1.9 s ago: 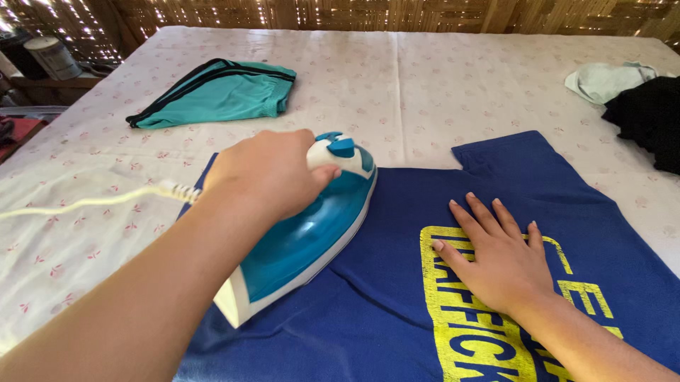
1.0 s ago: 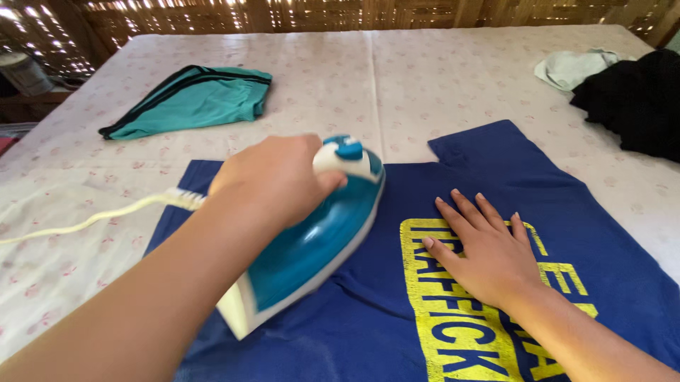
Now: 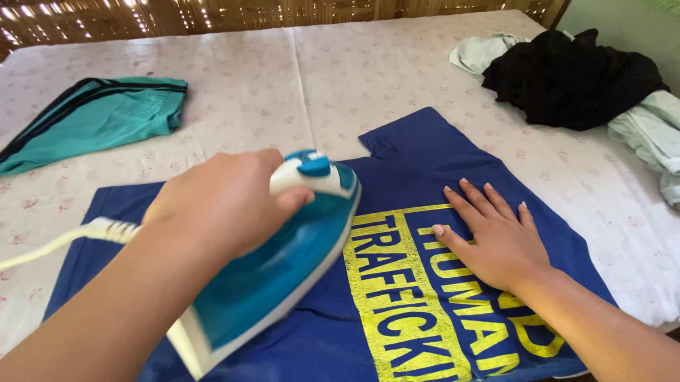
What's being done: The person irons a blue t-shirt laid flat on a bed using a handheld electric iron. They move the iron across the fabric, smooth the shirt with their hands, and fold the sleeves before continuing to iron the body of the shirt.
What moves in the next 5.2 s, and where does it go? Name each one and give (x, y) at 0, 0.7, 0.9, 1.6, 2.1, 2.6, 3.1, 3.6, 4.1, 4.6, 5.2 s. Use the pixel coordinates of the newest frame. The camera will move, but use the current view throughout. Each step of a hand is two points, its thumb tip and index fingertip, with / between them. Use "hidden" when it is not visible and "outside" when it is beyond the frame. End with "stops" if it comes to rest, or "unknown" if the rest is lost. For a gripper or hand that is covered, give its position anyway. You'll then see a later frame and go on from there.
teal and white electric iron: (271, 255) (299, 245) (307, 211) (348, 205) (393, 207) (412, 236) (460, 222) (495, 203) (498, 201) (528, 213) (514, 239)
left hand: (304, 199)/(273, 185) (338, 187)/(304, 172) (344, 165)/(312, 152) (391, 160)/(360, 142) (435, 167)/(404, 154) (457, 198)/(422, 181) (513, 185)/(476, 165) (553, 167)/(512, 151) (564, 164)/(519, 145) (594, 184)/(555, 162) (579, 217)/(539, 187)
right hand: (437, 232)/(449, 187) (440, 231)/(453, 187) (441, 231)/(454, 187) (490, 236)/(501, 192) (497, 234)/(509, 194) (525, 242)/(533, 199) (551, 244)/(567, 204) (561, 240)/(579, 203) (590, 243)/(591, 209) (601, 248)/(619, 213) (604, 245)/(617, 211)

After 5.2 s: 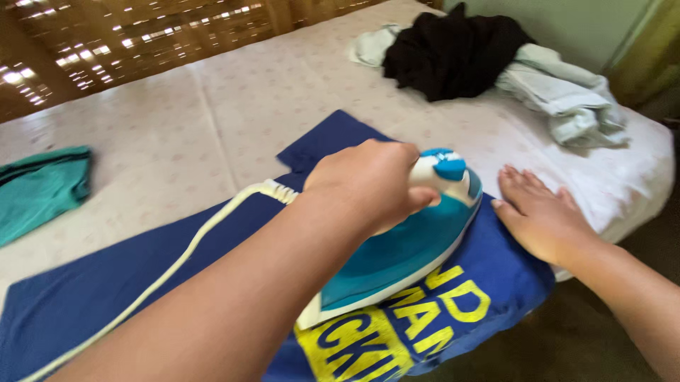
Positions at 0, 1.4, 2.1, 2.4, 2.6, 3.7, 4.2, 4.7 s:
teal and white electric iron: (391, 233) outside outside outside outside outside outside outside
left hand: (435, 200)/(404, 176) outside outside outside outside outside outside outside
right hand: (498, 205)/(503, 170) (192, 332)/(187, 264) (181, 336)/(172, 270) (181, 335)/(173, 270) (199, 307)/(184, 254) (216, 271)/(211, 226) stops

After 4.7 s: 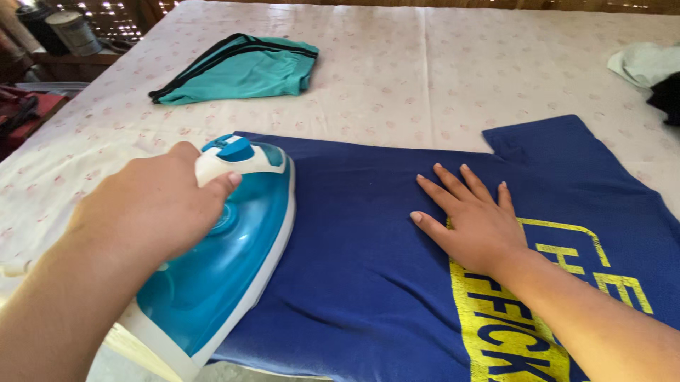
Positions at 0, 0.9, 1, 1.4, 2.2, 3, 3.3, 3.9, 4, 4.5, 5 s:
teal and white electric iron: (207, 249) (273, 203) (280, 234) (316, 213) (340, 240) (164, 216) (167, 196) (177, 202) (189, 183) (218, 201) (226, 235)
left hand: (225, 182)/(184, 175) (309, 144)/(268, 142) (317, 173)/(277, 158) (357, 150)/(314, 141) (384, 187)/(349, 169) (191, 154)/(158, 147) (185, 141)/(158, 137) (205, 142)/(172, 137) (216, 125)/(184, 117) (242, 140)/(204, 130) (250, 175)/(212, 163)
right hand: (416, 220)/(421, 176) (416, 223)/(429, 175) (416, 225)/(431, 176) (418, 226)/(434, 178) (429, 219)/(445, 177) (295, 198)/(303, 157) (298, 197)/(310, 153) (300, 196)/(312, 151) (299, 195)/(312, 150) (306, 202)/(314, 153) (345, 213)/(356, 163)

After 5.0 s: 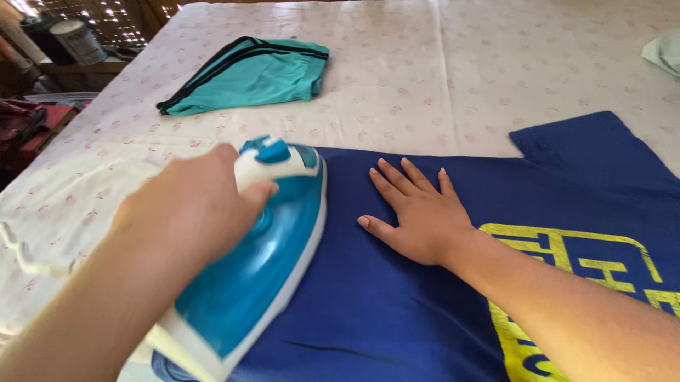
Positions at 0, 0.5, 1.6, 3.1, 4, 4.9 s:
teal and white electric iron: (244, 255) (276, 272) (383, 221) (466, 272) (211, 196) (153, 139)
left hand: (266, 191)/(226, 179) (298, 207)/(253, 193) (431, 166)/(389, 144) (520, 214)/(469, 186) (233, 140)/(201, 140) (139, 104)/(111, 115)
right hand: (364, 223)/(374, 168) (386, 231)/(393, 174) (452, 240)/(455, 189) (572, 234)/(565, 190) (363, 220)/(380, 166) (263, 228)/(274, 174)

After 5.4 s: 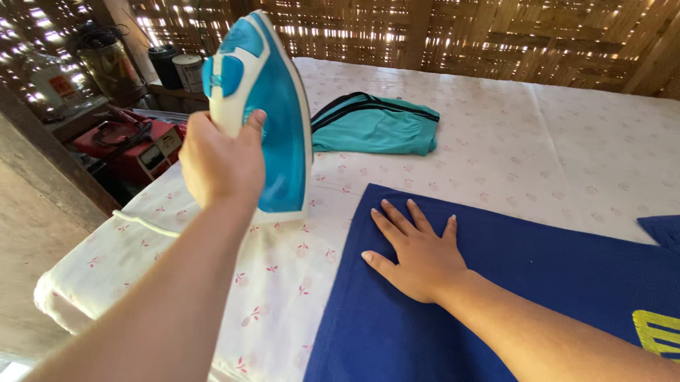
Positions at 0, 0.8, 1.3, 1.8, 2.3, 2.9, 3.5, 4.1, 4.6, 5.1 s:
teal and white electric iron: (258, 122) (225, 178) (204, 200) (202, 184) (303, 261) stops
blue t-shirt with yellow print: (494, 308) (494, 308) (494, 308) (494, 308) (494, 308) (543, 366) (512, 342) (523, 287) (520, 313) (520, 313)
left hand: (262, 115)/(225, 128) (226, 188)/(185, 189) (229, 247)/(149, 234) (220, 249)/(181, 274) (371, 231)/(347, 220) (379, 240)/(365, 225) (346, 208)/(318, 208) (397, 136)/(363, 95) (381, 238)/(358, 202) (397, 281)/(363, 229)
right hand: (369, 258)/(379, 212) (356, 298)/(360, 247) (365, 300)/(363, 249) (454, 289)/(442, 244) (543, 306)/(535, 260) outside outside outside (618, 292)/(627, 248) (622, 336)/(620, 283)

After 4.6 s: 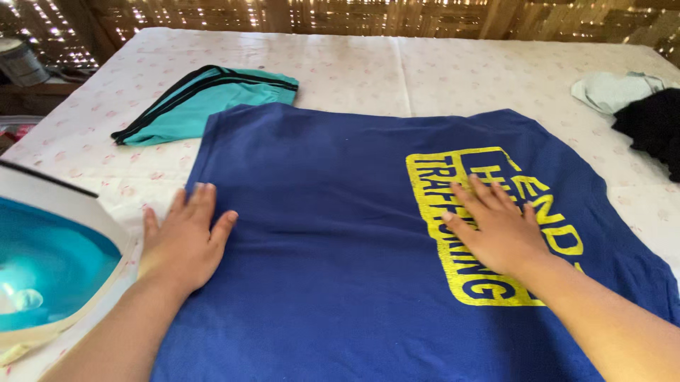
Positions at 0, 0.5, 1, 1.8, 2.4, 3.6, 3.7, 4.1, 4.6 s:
teal and white electric iron: (48, 260) (48, 260) (48, 260) (48, 260) (48, 260) (146, 245) (157, 228) (192, 228) (188, 214)
left hand: (233, 214)/(208, 182) (247, 254)/(209, 209) (259, 254)/(224, 211) (236, 273)/(175, 238) (158, 302)/(127, 275) (174, 204)/(146, 184) (178, 184)/(153, 163) (208, 182)/(168, 172) (200, 167)/(162, 161)
right hand: (446, 218)/(455, 178) (447, 255)/(447, 210) (609, 278)/(631, 249) (472, 248)/(482, 207) (332, 303)/(326, 236) (331, 259)/(351, 202) (334, 259)/(355, 202) (396, 238)/(411, 196) (398, 253)/(405, 195)

